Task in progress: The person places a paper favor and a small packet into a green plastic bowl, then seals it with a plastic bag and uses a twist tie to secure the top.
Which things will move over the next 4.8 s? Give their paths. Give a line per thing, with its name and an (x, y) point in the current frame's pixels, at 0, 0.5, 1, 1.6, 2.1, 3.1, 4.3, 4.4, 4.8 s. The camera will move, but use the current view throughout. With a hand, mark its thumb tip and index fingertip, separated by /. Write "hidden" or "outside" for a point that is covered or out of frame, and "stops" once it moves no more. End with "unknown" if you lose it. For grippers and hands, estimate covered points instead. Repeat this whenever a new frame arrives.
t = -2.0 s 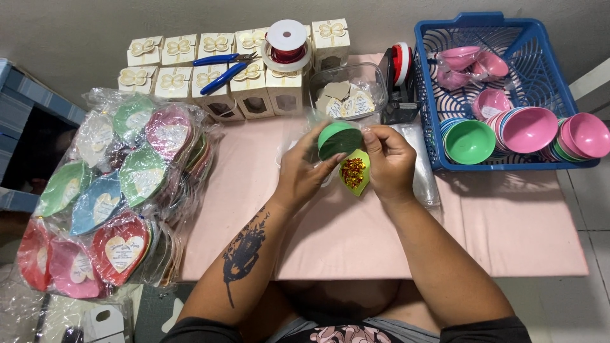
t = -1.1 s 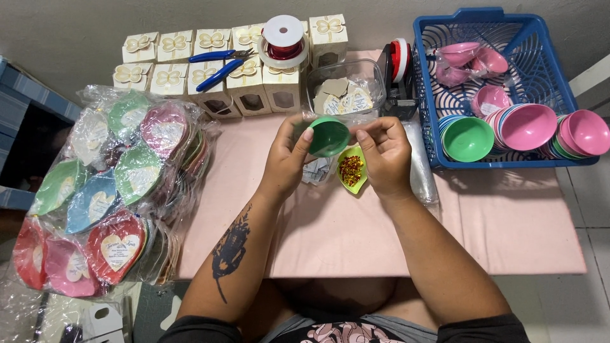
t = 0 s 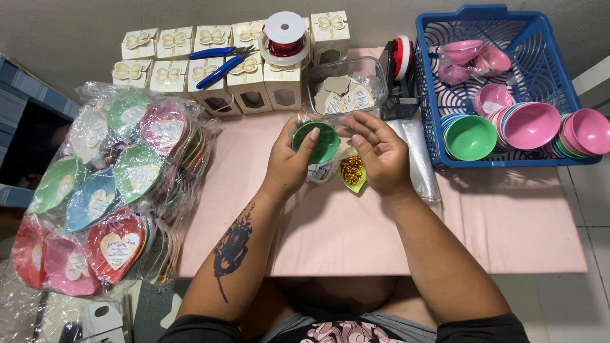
green plastic bowl: (315, 142) (278, 122) (283, 123) (283, 124) (293, 130) (309, 136) (322, 142) (321, 140) (321, 136)
clear plastic bag: (329, 134) (290, 114) (294, 117) (295, 118) (312, 127) (325, 133) (331, 138) stops
small white paper label: hidden hidden hidden hidden (363, 117) (324, 131) (323, 142) (322, 139) (322, 135)
left hand: (317, 131)/(318, 118) (272, 114)/(271, 108) (277, 112)/(275, 104) (276, 113)/(274, 104) (281, 118)/(286, 109) (302, 122)/(306, 115) (316, 130)/(322, 118) (313, 130)/(314, 113) (336, 148)/(312, 108)
right hand: (354, 138)/(357, 111) (335, 146)/(332, 140) (310, 171)/(307, 162) (323, 160)/(319, 154) (377, 120)/(376, 120) (345, 152)/(340, 138) (353, 134)/(346, 131) (354, 133)/(346, 129) (358, 130)/(351, 127)

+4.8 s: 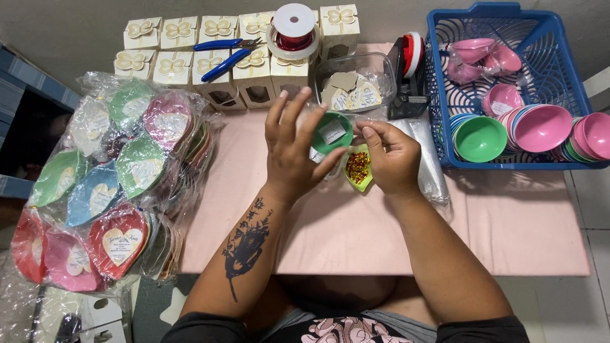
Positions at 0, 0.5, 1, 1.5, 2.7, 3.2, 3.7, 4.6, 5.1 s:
green plastic bowl: (331, 132) (333, 146) (295, 127) (321, 136) (327, 148) (326, 148) (327, 155) stops
clear plastic bag: (341, 131) (347, 139) (292, 112) (325, 127) (334, 143) (334, 143) (337, 149) (335, 159) (342, 155)
small white paper label: (332, 131) (331, 145) hidden hidden hidden hidden hidden hidden hidden
left hand: (346, 145)/(322, 103) (347, 153)/(337, 118) (272, 118)/(290, 98) (317, 135)/(325, 110) (340, 155)/(339, 120) (336, 154)/(337, 125) (337, 160)/(344, 138) (340, 171)/(346, 152) (340, 161)/(348, 146)
right hand: (369, 127)/(361, 124) (371, 129)/(360, 130) (320, 177)/(314, 146) (329, 168)/(328, 133) (344, 144)/(346, 136) (344, 150)/(340, 140) (343, 152)/(359, 121) (342, 155)/(341, 165) (343, 151)/(352, 151)

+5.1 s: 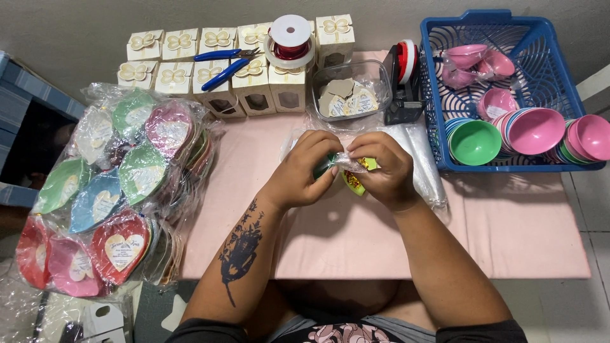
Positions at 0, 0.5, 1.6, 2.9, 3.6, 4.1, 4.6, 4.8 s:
clear plastic bag: (339, 162) (322, 150) (330, 158) (331, 158) (329, 158) (327, 162) (331, 158) (332, 158)
left hand: (338, 167)/(345, 153) (314, 147)/(326, 130) (333, 161)/(334, 146) (337, 160)/(337, 146) (335, 159)/(334, 143) (333, 168)/(336, 156) (341, 166)/(337, 145) (340, 163)/(339, 143)
right hand: (341, 158)/(350, 158) (334, 162)/(331, 150) (338, 160)/(340, 147) (339, 157)/(338, 150) (338, 163)/(332, 150) (339, 161)/(334, 162) (339, 156)/(340, 151) (342, 155)/(342, 147)

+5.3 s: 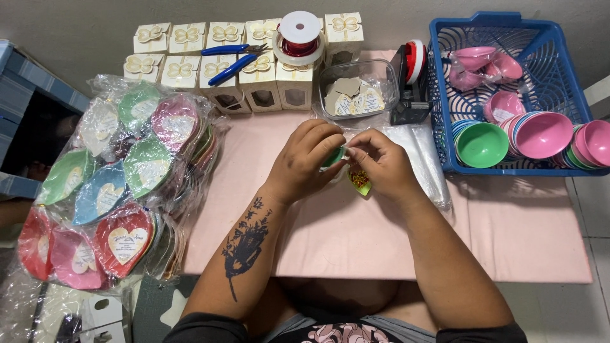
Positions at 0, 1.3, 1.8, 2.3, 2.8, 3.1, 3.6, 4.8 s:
green plastic bowl: (333, 157) (318, 158) (319, 159) (328, 162) (329, 163) (328, 161) (332, 163) (336, 140)
clear plastic bag: (338, 156) (328, 159) (331, 158) (336, 159) (335, 161) (336, 161) (337, 161) (339, 144)
left hand: (346, 160)/(348, 140) (329, 153)/(334, 145) (337, 155)/(340, 150) (347, 163)/(343, 150) (346, 164)/(343, 151) (346, 163)/(345, 153) (343, 165)/(346, 141) (340, 152)/(333, 157)
right hand: (346, 150)/(345, 144) (342, 159)/(340, 159) (344, 156)/(345, 152) (350, 150)/(353, 146) (347, 152)/(345, 147) (348, 152)/(346, 149) (349, 152)/(350, 148) (353, 150)/(351, 148)

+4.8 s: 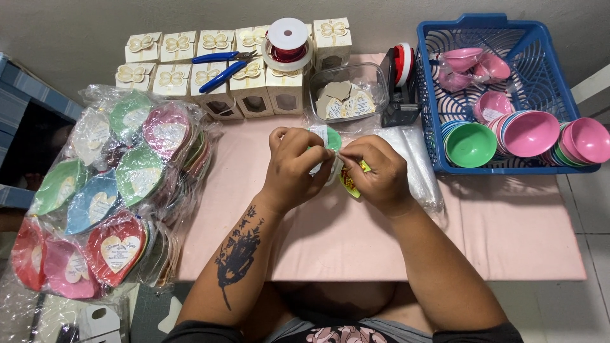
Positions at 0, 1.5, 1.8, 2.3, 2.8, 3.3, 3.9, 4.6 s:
green plastic bowl: (327, 143) (320, 166) (322, 168) (324, 178) (327, 184) (326, 191) (322, 174) (319, 174)
clear plastic bag: (330, 147) (329, 164) (334, 162) (333, 170) (334, 175) (331, 181) (327, 168) (324, 170)
small white paper label: (318, 134) hidden hidden hidden hidden (320, 195) hidden hidden
left hand: (331, 155)/(325, 160) (334, 165)/(332, 160) (338, 166)/(338, 156) (340, 169)/(340, 163) (340, 165)/(342, 166) (342, 174)/(344, 175) (331, 151)/(331, 154) (329, 153)/(330, 157)
right hand: (344, 152)/(342, 151) (340, 157)/(337, 157) (343, 153)/(341, 151) (343, 156)/(342, 153) (364, 140)/(360, 130) (343, 169)/(340, 160) (357, 152)/(356, 147) (354, 168)/(354, 164)

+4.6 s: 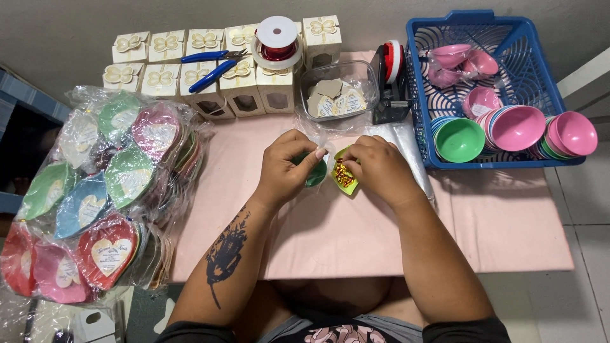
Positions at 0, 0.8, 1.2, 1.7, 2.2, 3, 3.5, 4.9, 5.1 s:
green plastic bowl: (313, 171) (322, 180) (320, 182) (318, 181) (317, 181) (315, 189) (315, 181) (319, 176) (320, 177)
clear plastic bag: (317, 166) (326, 171) (325, 173) (323, 175) (321, 174) (319, 184) (320, 176) (324, 171) (324, 172)
gold twist tie: hidden (341, 153) (331, 154) (332, 154) (330, 157) (332, 166) (331, 161) (333, 156) (333, 155)
left hand: (323, 149)/(323, 153) (335, 162)/(335, 165) (334, 163)/(334, 165) (333, 163)/(329, 154) (330, 161)/(325, 157) (335, 173)/(331, 165) (329, 166)/(326, 160) (331, 160)/(328, 154) (331, 160)/(328, 154)
right hand: (348, 164)/(348, 160) (352, 140)/(353, 136) (335, 151)/(334, 157) (336, 150)/(336, 154) (334, 153)/(331, 153) (339, 167)/(337, 160) (337, 159)/(334, 152) (339, 157)/(338, 150) (339, 156)/(339, 148)

